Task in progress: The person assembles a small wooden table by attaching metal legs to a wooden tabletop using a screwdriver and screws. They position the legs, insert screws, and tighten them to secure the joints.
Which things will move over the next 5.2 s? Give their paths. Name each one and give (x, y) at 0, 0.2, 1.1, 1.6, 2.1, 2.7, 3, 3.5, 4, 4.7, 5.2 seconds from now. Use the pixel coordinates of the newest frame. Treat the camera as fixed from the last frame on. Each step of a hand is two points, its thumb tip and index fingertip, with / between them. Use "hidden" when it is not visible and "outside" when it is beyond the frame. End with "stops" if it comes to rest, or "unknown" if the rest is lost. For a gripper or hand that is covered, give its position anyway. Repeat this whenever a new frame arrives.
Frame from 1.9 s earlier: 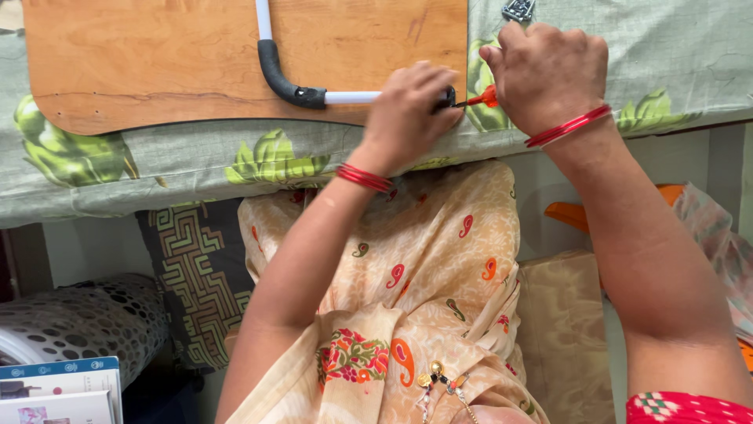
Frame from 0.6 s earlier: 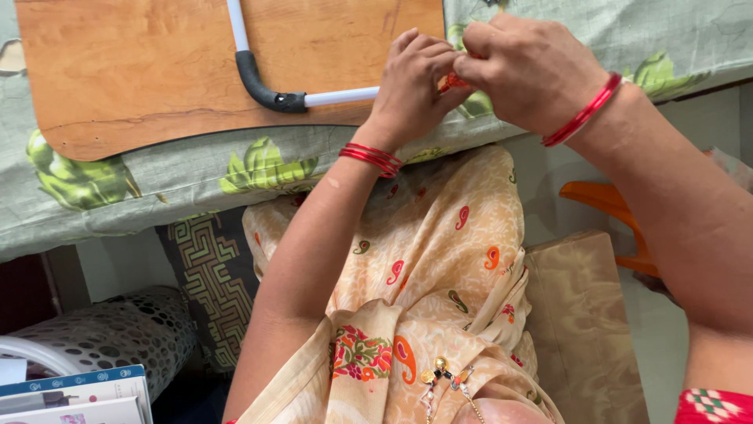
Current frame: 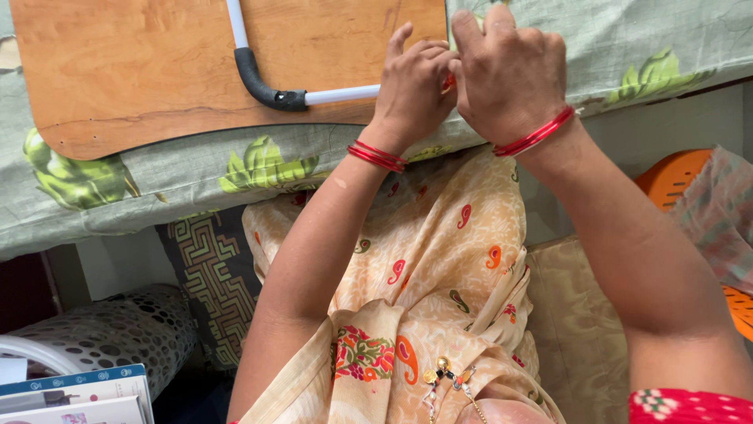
red-handled screwdriver: (451, 81) (464, 71) (463, 68) (465, 78) (457, 79) (456, 87) (469, 87) (494, 89) (467, 78) (471, 46) (486, 51)
left hand: (458, 79)/(460, 60) (472, 86)/(463, 62) (470, 84)/(454, 76) (471, 93)/(464, 82) (463, 91)/(461, 74) (458, 102)/(459, 94) (460, 91)/(465, 62) (499, 115)/(494, 84) (479, 90)/(467, 73) (471, 86)/(470, 68) (468, 88)/(475, 61)
right hand: (455, 63)/(467, 36) (457, 53)/(453, 19) outside/(451, 6) (469, 1)/(455, 27) outside/(466, 3) (460, 14)/(450, 35) outside/(443, 21) (502, 48)/(454, 58) outside/(470, 22) (432, 20)/(433, 27) outside/(468, 20)

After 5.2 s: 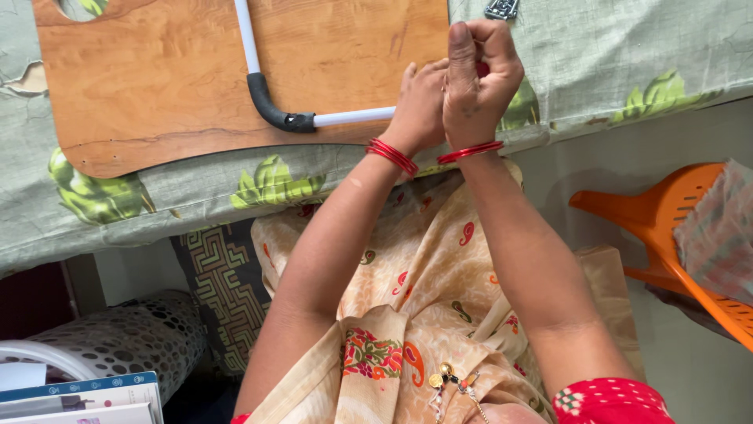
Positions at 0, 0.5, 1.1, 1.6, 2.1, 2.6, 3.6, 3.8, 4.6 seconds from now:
red-handled screwdriver: (478, 71) (472, 70) (461, 73) (458, 87) (456, 101) (479, 74) (467, 77) (464, 77) hidden
left hand: (464, 103)/(470, 78) (477, 115)/(479, 85) (471, 92)/(466, 82) (477, 115)/(482, 94) (472, 103)/(468, 89) (478, 108)/(478, 85) (477, 109)/(474, 91) (472, 98)/(467, 88) (469, 112)/(468, 106)
right hand: (457, 22)/(457, 44) (430, 60)/(430, 58) (425, 42)/(432, 38) (444, 43)/(438, 51) (482, 20)/(469, 38) (442, 73)/(433, 76) (481, 30)/(471, 48) (423, 75)/(419, 57) (463, 35)/(462, 53)

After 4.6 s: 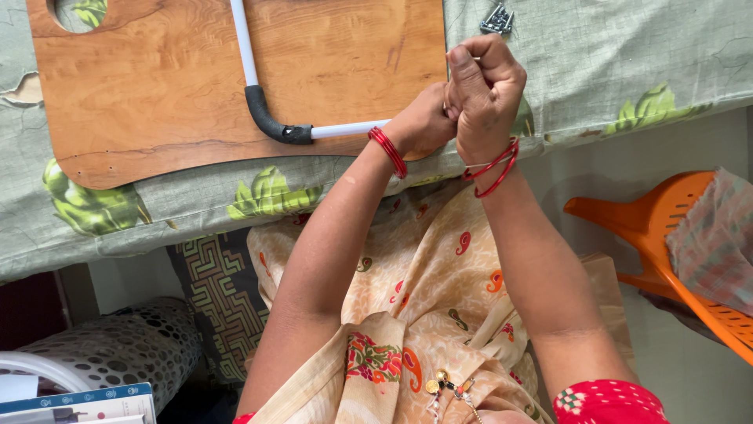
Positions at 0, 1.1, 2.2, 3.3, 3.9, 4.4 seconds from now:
red-handled screwdriver: hidden (468, 97) (546, 89) (542, 89) (502, 100) (495, 99)
small metal screw: hidden hidden hidden (471, 46) (419, 77) (411, 85)
left hand: (464, 122)/(463, 115) (436, 134)/(432, 107) (453, 122)/(437, 82) (425, 77)/(429, 64) (404, 72)/(425, 68) (401, 82)/(409, 78)
right hand: (457, 49)/(457, 67) (441, 65)/(455, 58) (597, 91)/(577, 94) (600, 94)/(575, 96) (567, 93)/(543, 99) (561, 88)/(537, 94)

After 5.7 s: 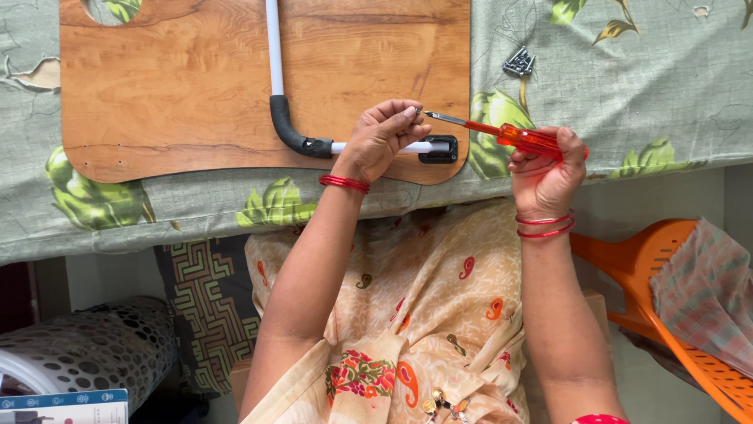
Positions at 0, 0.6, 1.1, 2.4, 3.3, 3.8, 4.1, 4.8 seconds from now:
red-handled screwdriver: (506, 134) (503, 135) (518, 116) (477, 118) (449, 123) (449, 118) (441, 115) (440, 117)
small metal screw: (420, 112) (417, 124) (427, 128) hidden hidden hidden hidden hidden
left hand: (409, 111)/(416, 107) (412, 118)/(415, 117) (407, 111)/(409, 109) (411, 180)/(399, 163) (418, 176)/(403, 157) (454, 134)/(450, 102) (454, 125)/(445, 98) (453, 122)/(445, 93)
right hand: (570, 131)/(546, 133) (553, 129)/(552, 118) (556, 107)/(585, 87) (499, 116)/(520, 75) (465, 130)/(472, 87) (435, 130)/(448, 94) (446, 127)/(437, 93) (455, 115)/(436, 105)

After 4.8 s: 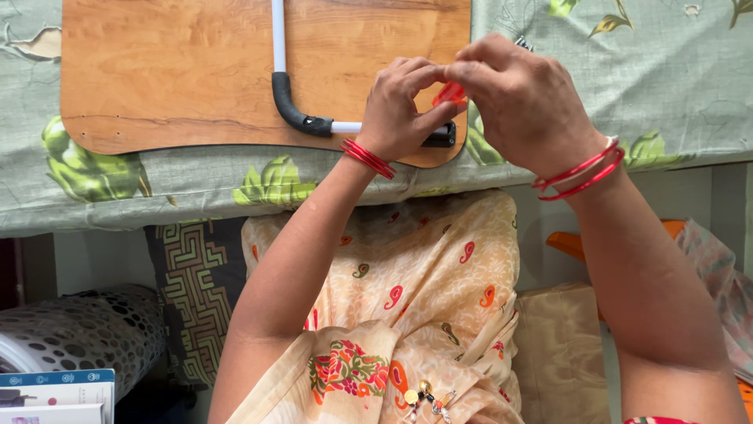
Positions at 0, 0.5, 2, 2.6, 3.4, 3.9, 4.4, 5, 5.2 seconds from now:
right hand: (468, 87)/(451, 76) (473, 99)/(453, 78) (472, 75)/(464, 53) (481, 85)/(456, 75) (449, 89)/(448, 71) (439, 72)/(463, 61) (471, 76)/(463, 59) (471, 86)/(446, 69) (454, 90)/(441, 62)

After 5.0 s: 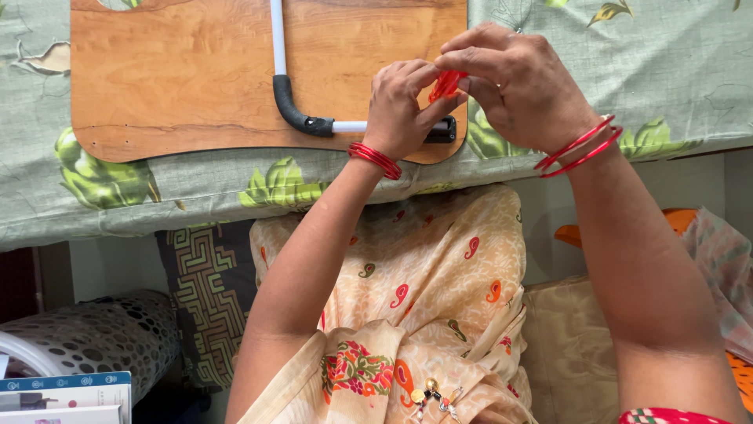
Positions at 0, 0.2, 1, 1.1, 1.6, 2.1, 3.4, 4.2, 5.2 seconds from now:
right hand: (464, 78)/(438, 62) (448, 82)/(433, 55) (458, 88)/(436, 67) (448, 68)/(452, 44) (448, 84)/(431, 65) (445, 63)/(462, 51) (444, 73)/(468, 67) (442, 64)/(453, 51) (431, 73)/(455, 59)

